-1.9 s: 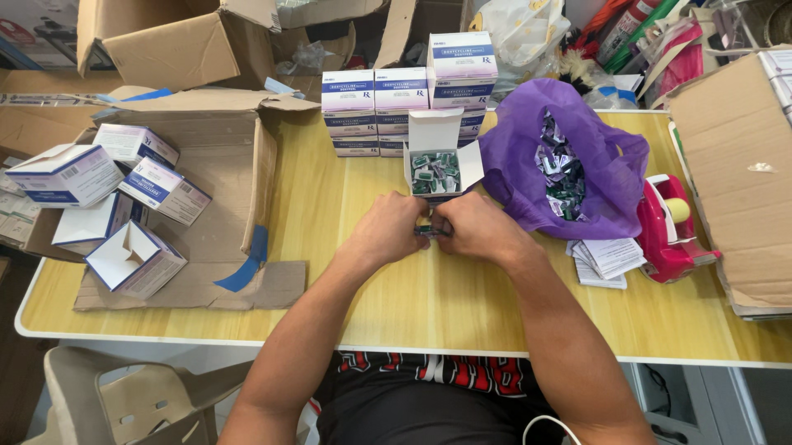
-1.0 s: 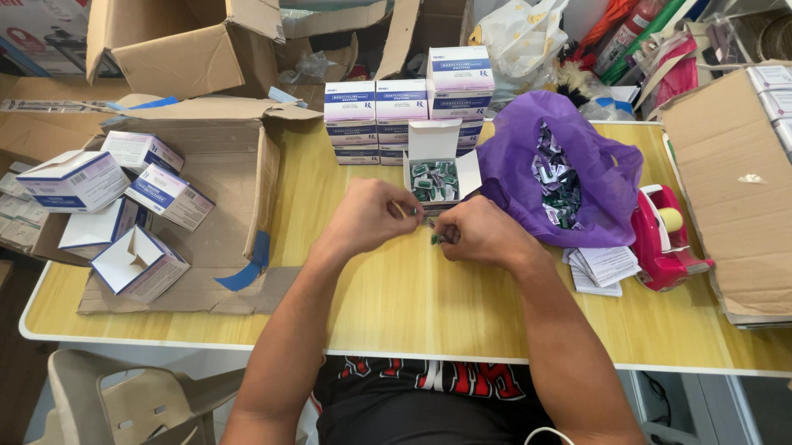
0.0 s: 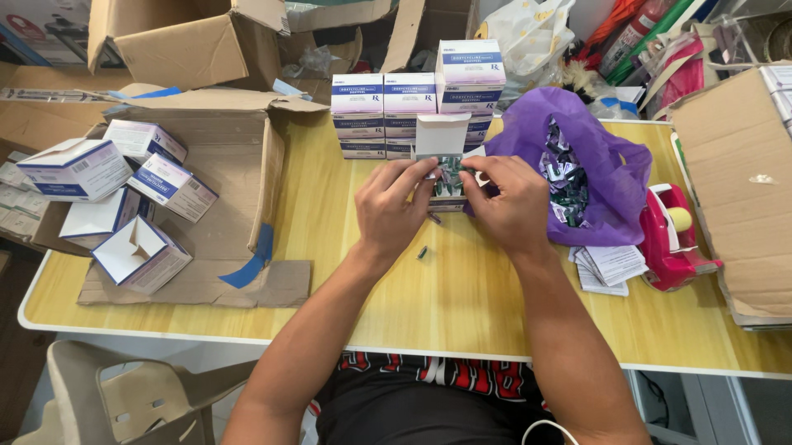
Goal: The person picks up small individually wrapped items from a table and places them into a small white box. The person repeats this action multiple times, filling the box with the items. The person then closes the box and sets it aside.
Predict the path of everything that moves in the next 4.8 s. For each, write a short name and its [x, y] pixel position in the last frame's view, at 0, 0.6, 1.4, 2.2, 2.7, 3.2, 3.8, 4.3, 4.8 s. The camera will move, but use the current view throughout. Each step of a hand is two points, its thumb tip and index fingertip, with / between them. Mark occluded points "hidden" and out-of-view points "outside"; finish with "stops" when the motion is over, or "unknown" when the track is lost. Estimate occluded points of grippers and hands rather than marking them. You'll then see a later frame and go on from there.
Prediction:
left hand: [434, 173]/[434, 160] [436, 184]/[439, 157] [443, 255]/[427, 231] [455, 174]/[450, 162] [435, 189]/[423, 164] [431, 193]/[425, 162] [437, 186]/[438, 169] [432, 198]/[427, 176] [427, 186]/[422, 182]
right hand: [463, 173]/[467, 162] [457, 175]/[453, 149] [455, 177]/[459, 170] [442, 229]/[451, 229] [460, 185]/[455, 169] [450, 192]/[456, 159] [448, 190]/[452, 172] [451, 186]/[449, 170] [443, 190]/[445, 181]

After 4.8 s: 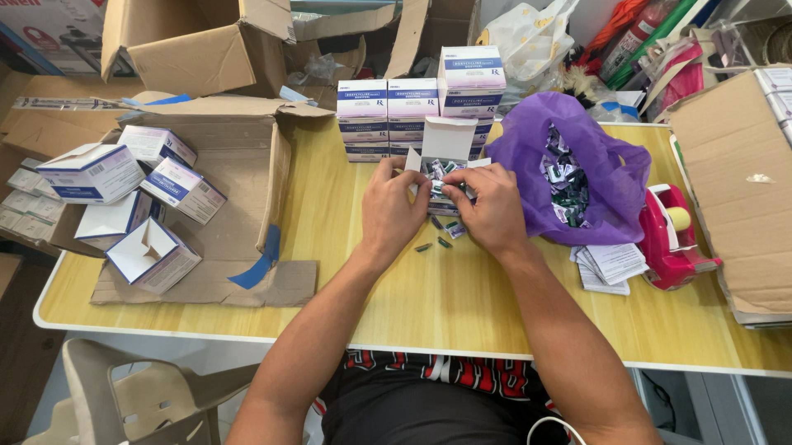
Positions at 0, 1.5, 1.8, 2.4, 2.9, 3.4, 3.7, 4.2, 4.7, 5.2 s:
white and blue medicine box: [444, 180] [441, 178] [438, 185] [438, 195] [437, 189] [441, 190] [419, 165] [411, 83] [405, 82] [405, 82]
left hand: [429, 186]/[423, 182] [438, 193]/[429, 184] [429, 189]/[406, 149] [409, 181]/[424, 175] [431, 203]/[427, 185] [432, 217]/[426, 195] [407, 177]/[400, 157] [400, 111]/[393, 70] [391, 151]/[361, 91] [187, 202]/[143, 165]
right hand: [444, 189]/[446, 180] [448, 188]/[460, 161] [449, 187]/[452, 172] [460, 183]/[457, 171] [450, 201]/[454, 184] [454, 210]/[455, 199] [474, 166]/[481, 152] [479, 115]/[479, 73] [455, 148]/[452, 120] [240, 227]/[219, 206]

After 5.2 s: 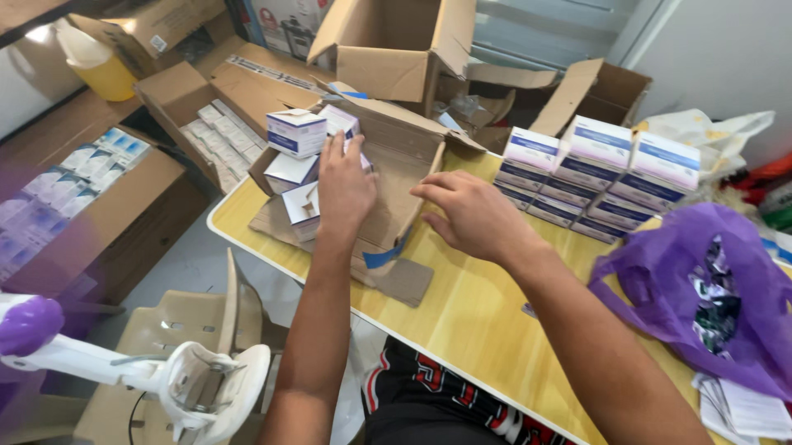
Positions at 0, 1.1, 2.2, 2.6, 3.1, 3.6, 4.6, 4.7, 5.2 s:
white and blue medicine box: [307, 209] [516, 212] [565, 268] [570, 267] [583, 249] [573, 249] [578, 246] [579, 246] [569, 250]
left hand: [374, 174]/[359, 132] [518, 247]/[488, 154] [564, 286]/[595, 234] [571, 275]/[601, 236] [573, 256]/[579, 206] [597, 269]/[583, 216] [554, 225]/[561, 199] [557, 226]/[562, 201] [572, 244]/[569, 210]
right hand: [426, 215]/[416, 190] [537, 253]/[556, 179] [639, 260]/[685, 236] [621, 261]/[644, 242] [633, 265]/[654, 228] [631, 260]/[638, 249] [628, 252]/[637, 232] [629, 253]/[642, 227] [613, 258]/[632, 226]

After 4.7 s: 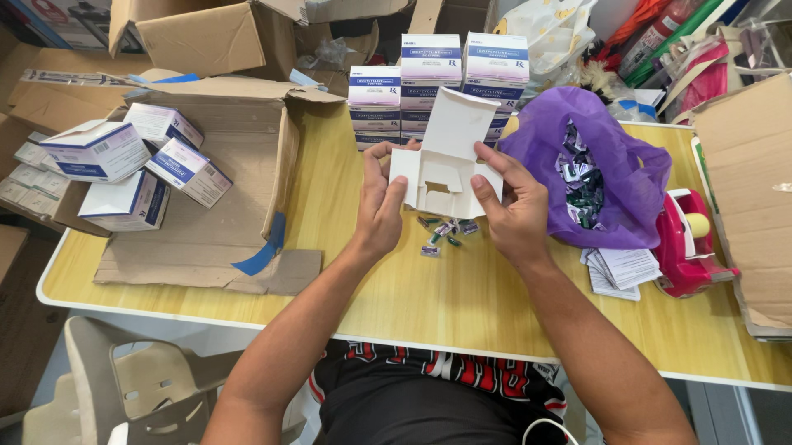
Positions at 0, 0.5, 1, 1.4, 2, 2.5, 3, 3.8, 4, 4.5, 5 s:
white and blue medicine box: [445, 183] [440, 190] [434, 193] [425, 200] [437, 206] [438, 201] [417, 176] [434, 185] [439, 190] [440, 198] [444, 198]
bunch of wrapped green capsules: [445, 231] [445, 231] [445, 231] [445, 231] [445, 231] [445, 231] [438, 234] [443, 248] stops
left hand: [402, 176]/[401, 149] [427, 187]/[412, 154] [424, 194]/[401, 162] [417, 190]/[397, 171] [420, 197]/[400, 155] [413, 185]/[416, 168] [392, 169]/[391, 138] [416, 198]/[419, 172] [420, 206]/[424, 191] [422, 212]/[430, 212] [425, 212]/[426, 181]
right hand: [473, 179]/[476, 149] [464, 188]/[468, 151] [458, 195]/[456, 167] [456, 197]/[451, 184] [463, 196]/[459, 182] [470, 185]/[467, 173] [435, 243]/[436, 223] [458, 202]/[464, 197] [463, 204]/[462, 199] [454, 228]/[456, 226] [445, 232]/[449, 220]

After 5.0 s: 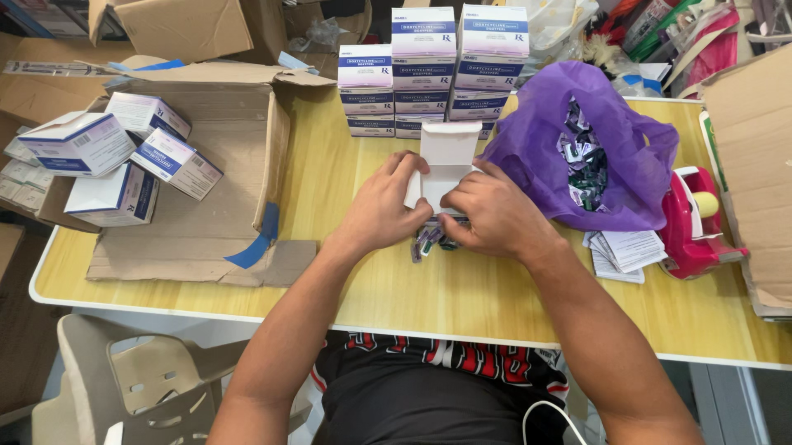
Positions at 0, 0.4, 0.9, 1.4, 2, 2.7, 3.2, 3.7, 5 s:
white and blue medicine box: [442, 187] [443, 185] [448, 171] [446, 159] [449, 158] [449, 159] [450, 157] [451, 156] [449, 165]
bunch of wrapped green capsules: [432, 239] [432, 239] [432, 239] [432, 239] [432, 239] [432, 239] [432, 239] [432, 239] [438, 221]
left hand: [423, 202]/[423, 169] [423, 198]/[426, 168] [428, 180]/[415, 135] [429, 170]/[409, 124] [434, 186]/[437, 165] [428, 195]/[430, 171] [427, 192]/[429, 169] [432, 190]/[433, 178] [436, 222]/[439, 215]
right hand: [444, 221]/[448, 209] [452, 233]/[449, 212] [456, 212]/[454, 196] [455, 198]/[454, 175] [448, 203]/[451, 174] [449, 199]/[449, 187] [440, 193]/[445, 167] [463, 170]/[471, 134] [458, 226]/[453, 217]

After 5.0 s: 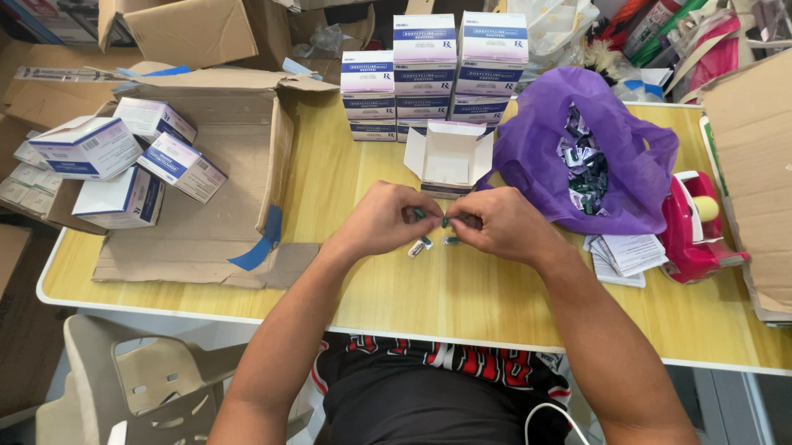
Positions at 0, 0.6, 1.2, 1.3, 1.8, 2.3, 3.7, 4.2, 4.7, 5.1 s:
bunch of wrapped green capsules: [436, 222] [430, 168] [436, 175] [433, 161] [439, 176] [434, 161] hidden hidden hidden hidden
wrapped green capsule: [453, 240] [453, 240] [453, 240] [453, 240] [453, 240] [453, 240] [446, 175] hidden hidden hidden
wrapped green capsule: hidden hidden hidden hidden hidden hidden [428, 243] [428, 243] [428, 238] [440, 174]
left hand: [435, 224]/[437, 216] [440, 159]/[437, 153] [444, 178]/[435, 168] [438, 176]/[430, 173] [438, 178]/[428, 174] [413, 274]/[415, 216] [435, 193]/[430, 186] [436, 185]/[432, 178] [428, 250]/[433, 239] [439, 178]/[435, 171]
right hand: [456, 228]/[451, 218] [461, 243]/[459, 238] [469, 167]/[467, 148] [469, 169]/[468, 148] [457, 183]/[459, 176] [441, 257]/[433, 220] [456, 182]/[457, 172] [466, 189]/[471, 188] [466, 185]/[467, 178] [481, 175]/[483, 171]

